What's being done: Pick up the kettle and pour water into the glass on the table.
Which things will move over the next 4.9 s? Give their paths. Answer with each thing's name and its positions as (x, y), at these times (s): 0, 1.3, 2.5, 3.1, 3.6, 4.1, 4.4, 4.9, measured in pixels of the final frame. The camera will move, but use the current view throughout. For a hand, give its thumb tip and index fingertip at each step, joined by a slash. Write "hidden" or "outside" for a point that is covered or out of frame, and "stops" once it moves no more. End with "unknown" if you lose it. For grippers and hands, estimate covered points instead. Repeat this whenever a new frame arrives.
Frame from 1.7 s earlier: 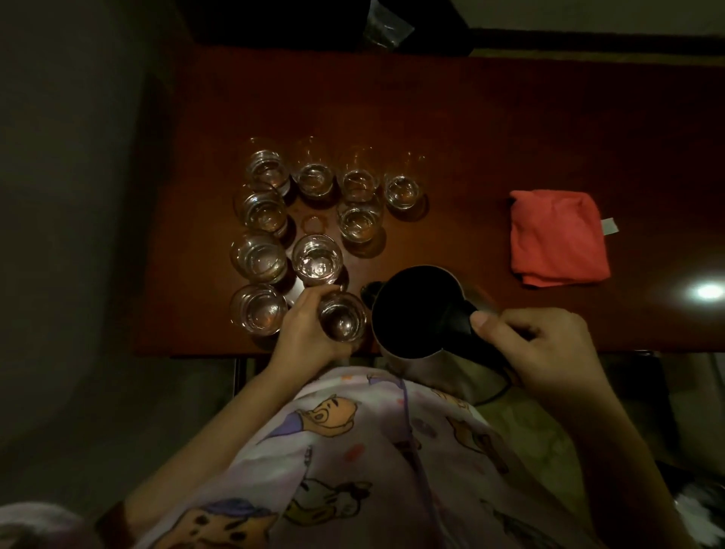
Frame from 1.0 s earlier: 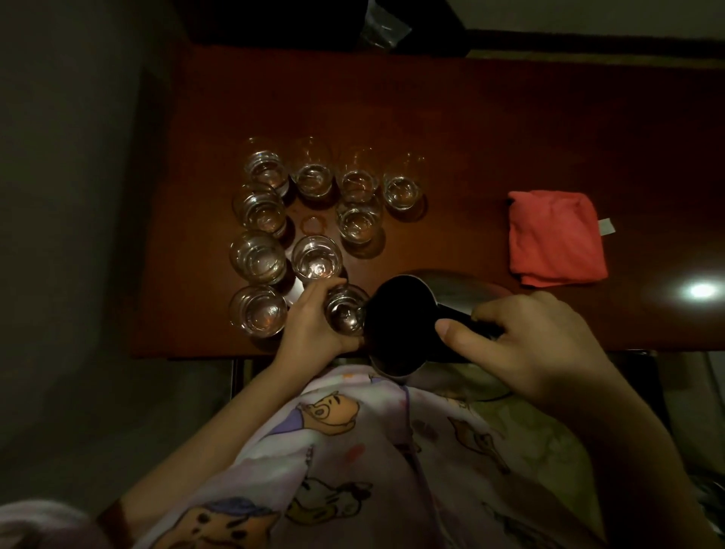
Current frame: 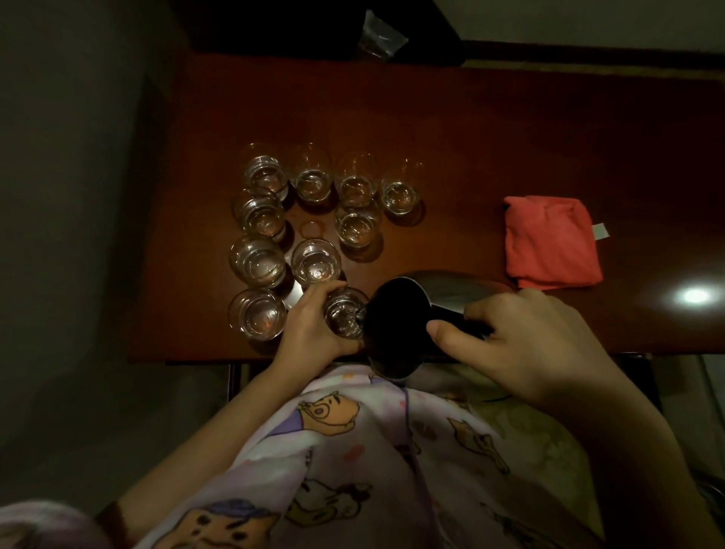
left hand: (368, 341)/(347, 284) (374, 340)/(355, 285) (373, 338)/(354, 282) (375, 339)/(355, 282) (372, 342)/(358, 288) stops

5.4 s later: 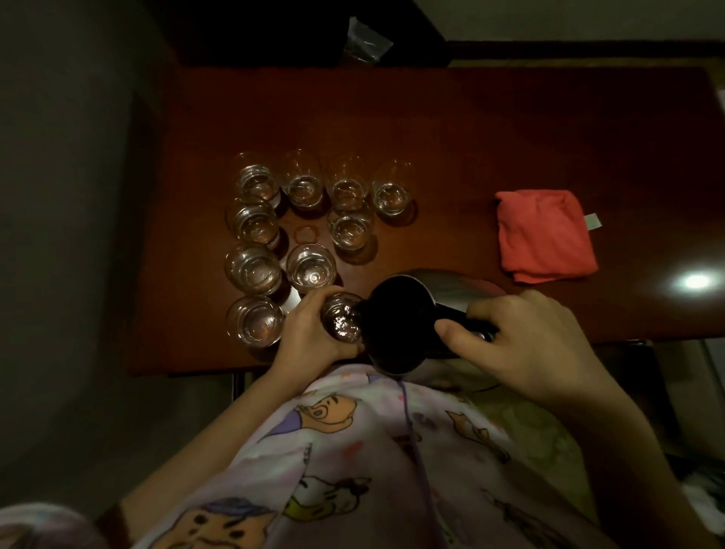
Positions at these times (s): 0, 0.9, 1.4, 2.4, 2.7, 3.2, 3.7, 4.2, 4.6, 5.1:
steel kettle with black lid: (421, 324) (431, 292) (424, 255) (422, 253) (420, 253) (420, 252) (417, 269) (426, 314) (436, 332) (432, 350)
clear drinking glass: (343, 317) (311, 236) (301, 195) (306, 223) stops
clear drinking glass: (304, 185) (304, 185) (304, 185) (304, 185) (304, 185) (304, 177) (307, 165) (340, 275) (344, 327) (342, 316)
left hand: (368, 347)/(351, 293) (340, 261)/(302, 202) (328, 214)/(287, 166) (315, 205)/(290, 182) (333, 197)/(299, 146) (322, 196)/(300, 146) (335, 190)/(301, 125) (364, 315)/(344, 231) (363, 360)/(347, 292) (364, 347)/(341, 291)
right hand: (436, 320)/(490, 352) (488, 290)/(489, 347) (472, 250)/(482, 309) (467, 252)/(474, 307) (464, 250)/(471, 306) (463, 246)/(475, 305) (463, 264)/(476, 323) (466, 310)/(493, 373) (478, 336)/(503, 399) (459, 358)/(499, 400)

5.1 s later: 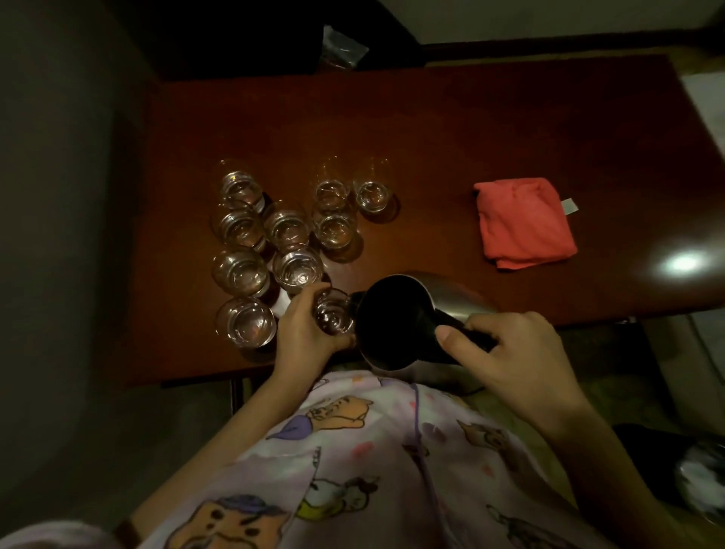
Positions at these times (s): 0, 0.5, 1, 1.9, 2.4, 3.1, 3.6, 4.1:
clear drinking glass: (334, 311) (332, 312) (335, 313) (340, 309) (343, 311) (344, 311) (350, 307) (347, 306)
left hand: (356, 337)/(331, 285) (358, 334)/(325, 281) (360, 335)/(330, 283) (367, 335)/(342, 286) (370, 338)/(346, 288) (371, 338)/(348, 290) (377, 336)/(352, 284) (374, 335)/(349, 283)
right hand: (438, 329)/(480, 368) (417, 326)/(477, 357) (413, 332)/(466, 352) (411, 320)/(466, 346) (414, 317)/(462, 341) (411, 310)/(464, 336) (417, 308)/(472, 332) (411, 308)/(463, 330)

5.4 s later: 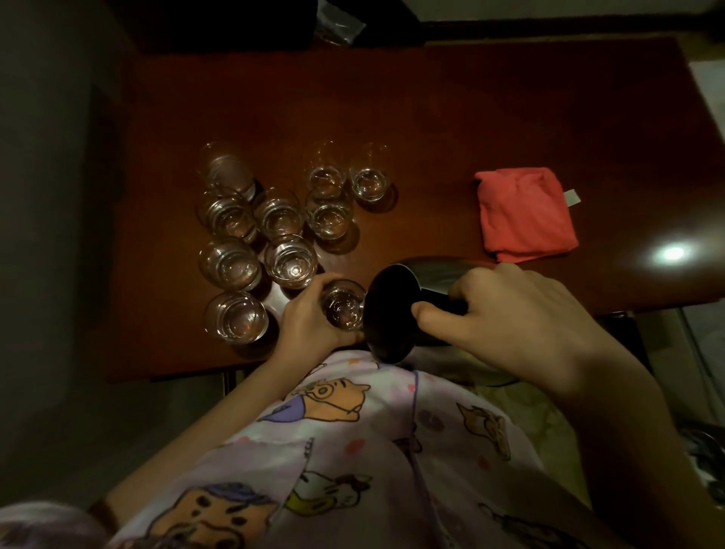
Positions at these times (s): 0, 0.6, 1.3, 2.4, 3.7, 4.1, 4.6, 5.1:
steel kettle with black lid: (424, 316) (436, 314) (433, 314) (435, 285) (400, 199) (404, 204) (408, 208) (411, 208)
clear drinking glass: (343, 303) (348, 305) (348, 307) (350, 282) (274, 144) (281, 161) (281, 163) hidden
left hand: (370, 333)/(346, 278) (371, 335)/(352, 281) (372, 336)/(354, 283) (375, 319)/(349, 258) (297, 170)/(260, 120) (299, 189)/(272, 142) (302, 193)/(272, 150) (353, 181)/(310, 141)
right hand: (406, 304)/(471, 329) (420, 289)/(491, 314) (408, 285)/(476, 305) (479, 258)/(516, 308) (446, 200)/(456, 259) (446, 204)/(453, 261) (452, 210)/(465, 269) (451, 211)/(469, 268)

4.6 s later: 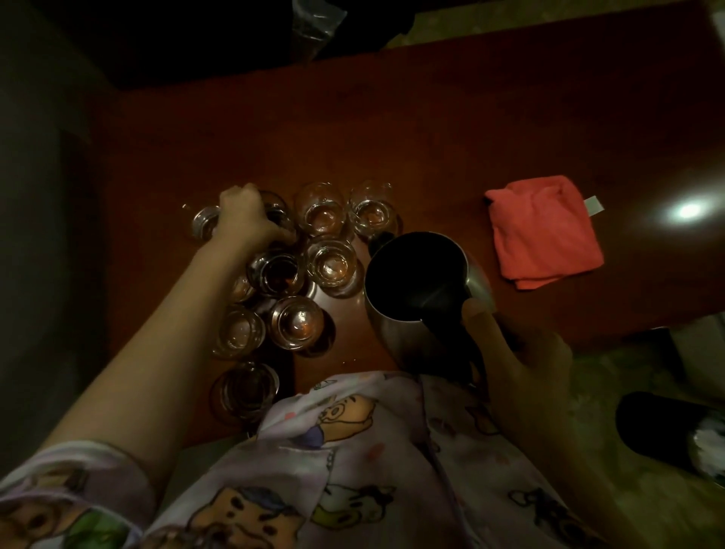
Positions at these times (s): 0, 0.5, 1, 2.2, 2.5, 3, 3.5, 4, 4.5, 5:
steel kettle with black lid: (423, 295) (425, 298) (426, 316) (412, 465) (392, 480) (401, 485) (410, 481) (417, 481) (416, 484) (419, 492)
clear drinking glass: (270, 215) hidden hidden (256, 263) stops
clear drinking glass: (322, 211) (325, 206) (313, 184) (316, 398) (313, 389) (324, 391) (333, 395) (338, 398) stops
left hand: (297, 241)/(258, 194) (352, 222)/(300, 178) (348, 211)/(293, 154) (351, 430)/(305, 370) (345, 418)/(306, 364) (358, 422)/(313, 362) (361, 429)/(326, 368) (366, 432)/(336, 371) (368, 434)/(336, 372) (372, 436)/(339, 371)
right hand: (476, 305)/(496, 368) (476, 307)/(501, 370) (475, 325)/(498, 385) (458, 482)/(490, 528) (416, 507)/(478, 520) (400, 502)/(481, 510) (401, 505)/(466, 489) (398, 479)/(474, 492) (396, 478)/(476, 496) (398, 483)/(479, 505)

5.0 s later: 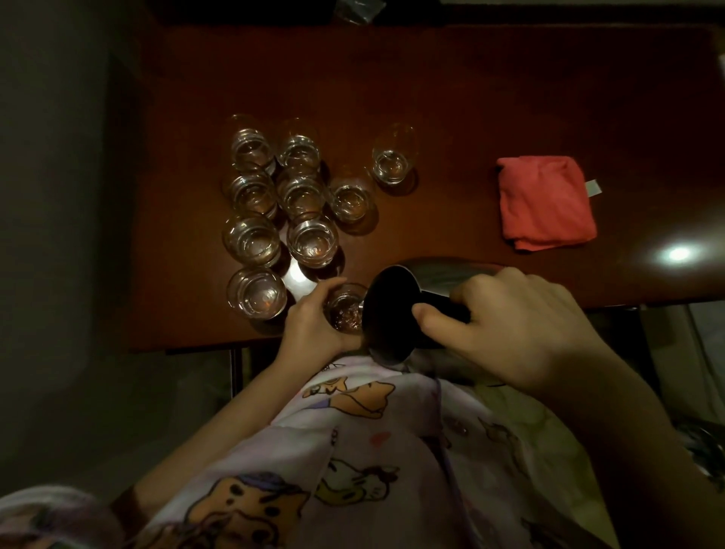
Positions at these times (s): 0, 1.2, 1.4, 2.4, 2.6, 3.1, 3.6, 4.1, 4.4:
steel kettle with black lid: (423, 316) (432, 312) (435, 310) (440, 303) (439, 304) (435, 302) (433, 302) (433, 300) (447, 292)
clear drinking glass: (347, 308) (353, 304) (353, 302) (359, 299) (359, 299) (356, 298) (356, 297) (353, 295) (361, 295)
left hand: (372, 338)/(349, 280) (376, 334)/(357, 279) (378, 331)/(356, 275) (380, 327)/(360, 271) (380, 328)/(360, 272) (377, 326)/(356, 271) (377, 325)/(355, 270) (378, 324)/(354, 269) (380, 324)/(360, 267)
right hand: (407, 301)/(471, 333) (418, 298)/(463, 320) (418, 294)/(471, 320) (417, 283)/(480, 307) (417, 285)/(479, 309) (410, 283)/(474, 310) (407, 283)/(469, 307) (444, 288)/(493, 320) (482, 280)/(518, 325)

